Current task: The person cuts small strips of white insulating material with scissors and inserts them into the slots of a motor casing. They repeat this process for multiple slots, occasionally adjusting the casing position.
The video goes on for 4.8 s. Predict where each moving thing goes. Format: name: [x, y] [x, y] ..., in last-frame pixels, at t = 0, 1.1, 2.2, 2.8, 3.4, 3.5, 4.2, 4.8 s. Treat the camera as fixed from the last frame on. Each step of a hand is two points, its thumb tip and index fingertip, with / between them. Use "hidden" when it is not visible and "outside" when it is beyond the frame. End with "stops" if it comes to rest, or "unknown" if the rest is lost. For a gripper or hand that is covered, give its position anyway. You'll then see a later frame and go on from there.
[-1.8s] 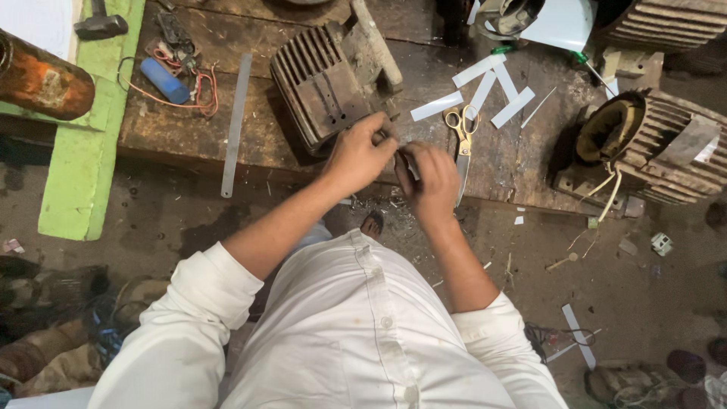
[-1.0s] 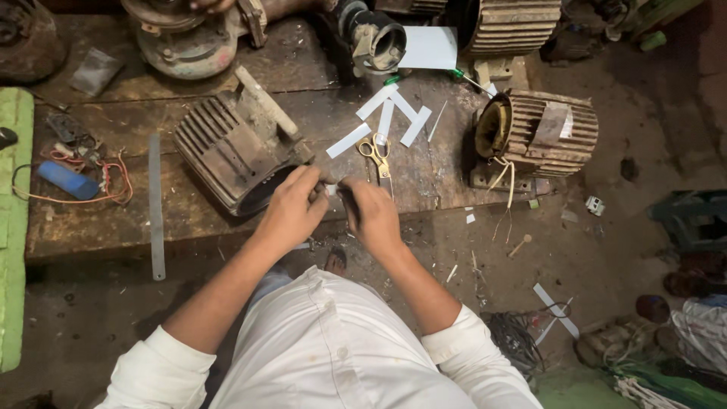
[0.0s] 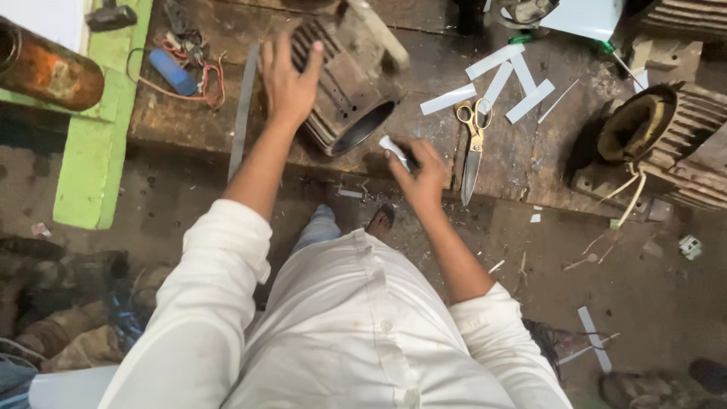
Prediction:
white insulation strip: [393, 149] [362, 129] hidden hidden hidden hidden hidden hidden
white insulation strip: [448, 100] [448, 100] [448, 100] [448, 100] [448, 100] [408, 140] [353, 150] [341, 156]
left hand: [319, 45]/[293, 17] [312, 53]/[276, 36] [290, 61]/[295, 60] [290, 64]/[294, 60] [285, 83]/[253, 74] [298, 112]/[279, 101] [344, 154]/[343, 139] [317, 149]/[319, 131]
right hand: [390, 154]/[396, 139] [362, 139]/[369, 128] [360, 120]/[369, 110] [357, 118]/[363, 101] [400, 178]/[404, 152] [405, 181]/[401, 161] [349, 170]/[346, 155] [349, 143]/[350, 135]

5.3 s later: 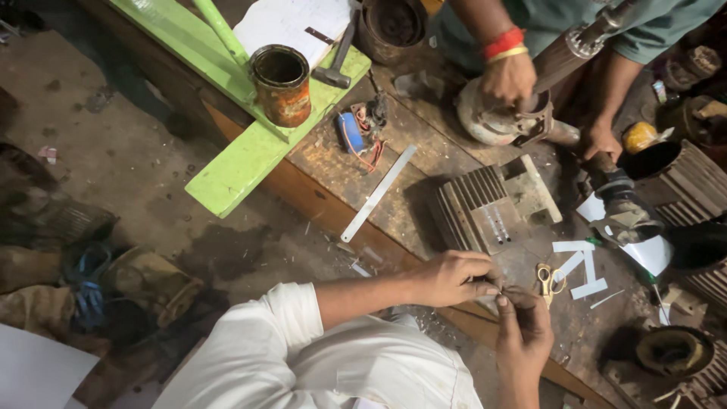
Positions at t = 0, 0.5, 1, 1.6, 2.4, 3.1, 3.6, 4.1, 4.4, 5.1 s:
gold-handled scissors: [548, 290] [548, 290] [548, 290] [548, 290] [537, 293] [537, 306] [540, 333] [575, 328] [561, 306] [530, 296]
white insulation strip: [498, 291] [480, 281] [482, 292] [496, 330] [486, 269] [485, 269] [519, 291] [527, 311] [513, 295] [490, 268]
left hand: [494, 295]/[495, 283] [469, 285]/[485, 258] [483, 287]/[487, 280] [536, 322]/[533, 317] [498, 298]/[513, 282] [501, 300]/[509, 291] [538, 328]/[548, 323] [550, 303]/[547, 301] [527, 284]/[529, 281] [498, 301]/[515, 289]
right hand: [502, 299]/[506, 297] [498, 290]/[504, 285] [492, 305]/[504, 304] [526, 330]/[530, 326] [532, 292]/[540, 288] [533, 291]/[533, 280] [537, 299]/[523, 298] [561, 315]/[567, 313] [553, 297]/[563, 300] [525, 287]/[530, 282]

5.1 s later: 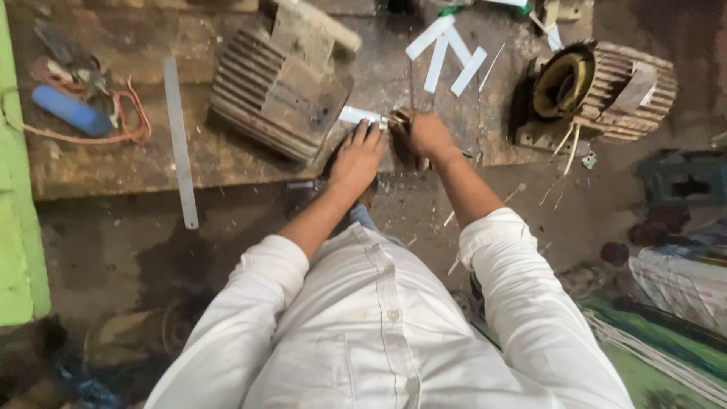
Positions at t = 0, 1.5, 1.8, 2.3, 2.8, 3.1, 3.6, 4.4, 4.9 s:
finned metal motor casing: [282, 89] [282, 89] [317, 88] [321, 88] [314, 87] [314, 85] [285, 89] stops
gold-handled scissors: [404, 120] [425, 113] stops
white insulation strip: [361, 116] [369, 137] [320, 131] [324, 134] [323, 135] [321, 139] hidden hidden hidden
white insulation strip: [436, 65] [436, 65] [436, 65] [436, 65] [436, 65] [436, 65] [436, 65] [439, 56] [378, 128]
left hand: [376, 150]/[385, 126] [332, 98]/[333, 79] [305, 73]/[286, 34] [307, 72]/[284, 33] [305, 73]/[281, 33] [305, 73]/[281, 30] [210, 77]/[188, 74] [208, 94]/[186, 87] [377, 124]/[368, 105]
right hand: [392, 118]/[396, 107] [365, 141]/[368, 127] [318, 131]/[318, 124] [321, 137]/[332, 122] [324, 144]/[330, 132] [319, 145]/[324, 132] [318, 135]/[321, 108] [434, 81]/[440, 53] [373, 162]/[391, 133]

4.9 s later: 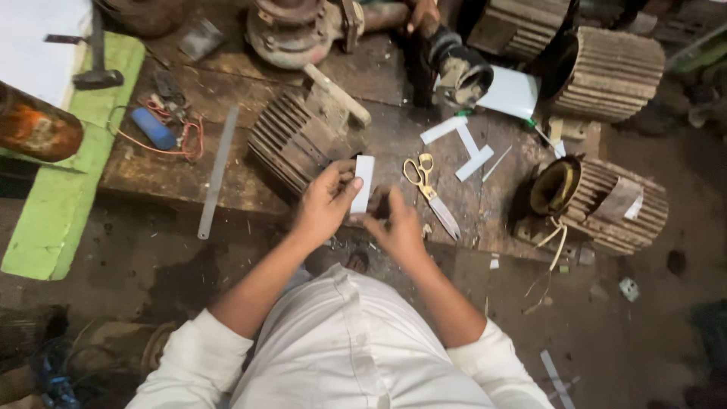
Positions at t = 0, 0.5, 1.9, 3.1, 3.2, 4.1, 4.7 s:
gold-handled scissors: [427, 191] [427, 191] [427, 191] [427, 191] [427, 191] [424, 187] [412, 193]
white insulation strip: [362, 184] [381, 212] [351, 216] [341, 232] [344, 236] [370, 185] [373, 183]
left hand: [361, 180]/[359, 164] [371, 210]/[371, 199] [348, 231]/[355, 199] [356, 212]/[361, 203] [361, 215]/[361, 205] [380, 217]/[383, 206] [385, 216]/[394, 194]
right hand: [358, 216]/[379, 194] [389, 216]/[391, 206] [366, 223]/[372, 219] [366, 219]/[372, 214] [373, 220]/[379, 217] [419, 195]/[430, 182] [411, 195]/[414, 188]

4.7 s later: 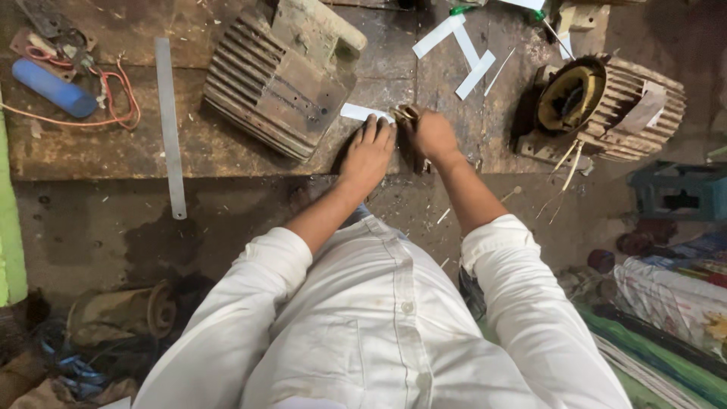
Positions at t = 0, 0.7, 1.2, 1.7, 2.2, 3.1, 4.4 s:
finned metal motor casing: [281, 84] [281, 84] [281, 84] [281, 84] [281, 84] [281, 84] [305, 85]
gold-handled scissors: [409, 117] [430, 122] [463, 135] [426, 119] [411, 119] [435, 91] [444, 96]
white insulation strip: [366, 114] [411, 118] [423, 127] [367, 101] [369, 108] [398, 62] hidden
left hand: [384, 149]/[391, 123] [395, 133]/[411, 120] [417, 131]/[412, 122] [391, 134]/[391, 126] [381, 142]/[390, 124] [408, 98]/[417, 84] [281, 70]/[254, 35]
right hand: [408, 120]/[410, 110] [411, 121]/[414, 132] [430, 129]/[433, 125] [419, 123]/[430, 114] [402, 117]/[412, 112] [425, 104]/[444, 72] [299, 139]/[301, 133]

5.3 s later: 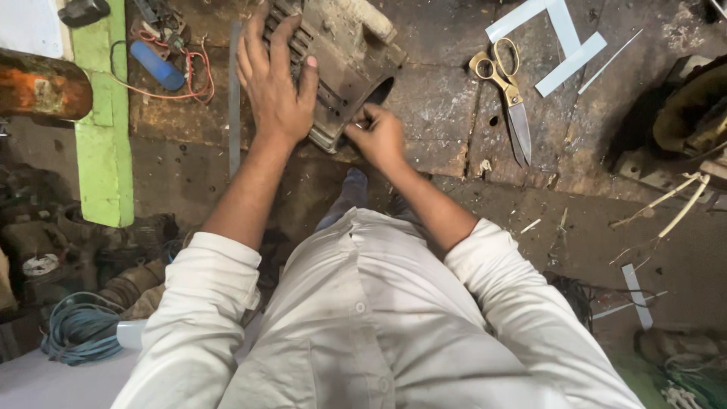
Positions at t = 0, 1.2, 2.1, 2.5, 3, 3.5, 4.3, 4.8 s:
finned metal motor casing: [338, 70] [316, 65] stops
white insulation strip: [570, 64] [570, 64] [456, 116] [445, 171] [408, 192] [379, 213] [342, 207] [361, 177]
left hand: [312, 58]/[291, 18] [250, 50]/[262, 48] [418, 153]/[409, 114] [440, 180]/[439, 145] [406, 182]/[409, 172] [378, 202]/[374, 180] [330, 206]/[330, 192] [352, 188]/[345, 151]
right hand: [353, 131]/[362, 126] [464, 102]/[479, 98] [446, 148]/[513, 75] [463, 167]/[469, 153] [425, 204]/[428, 194] [413, 187]/[416, 178] [360, 206]/[361, 200] [406, 177]/[412, 161]

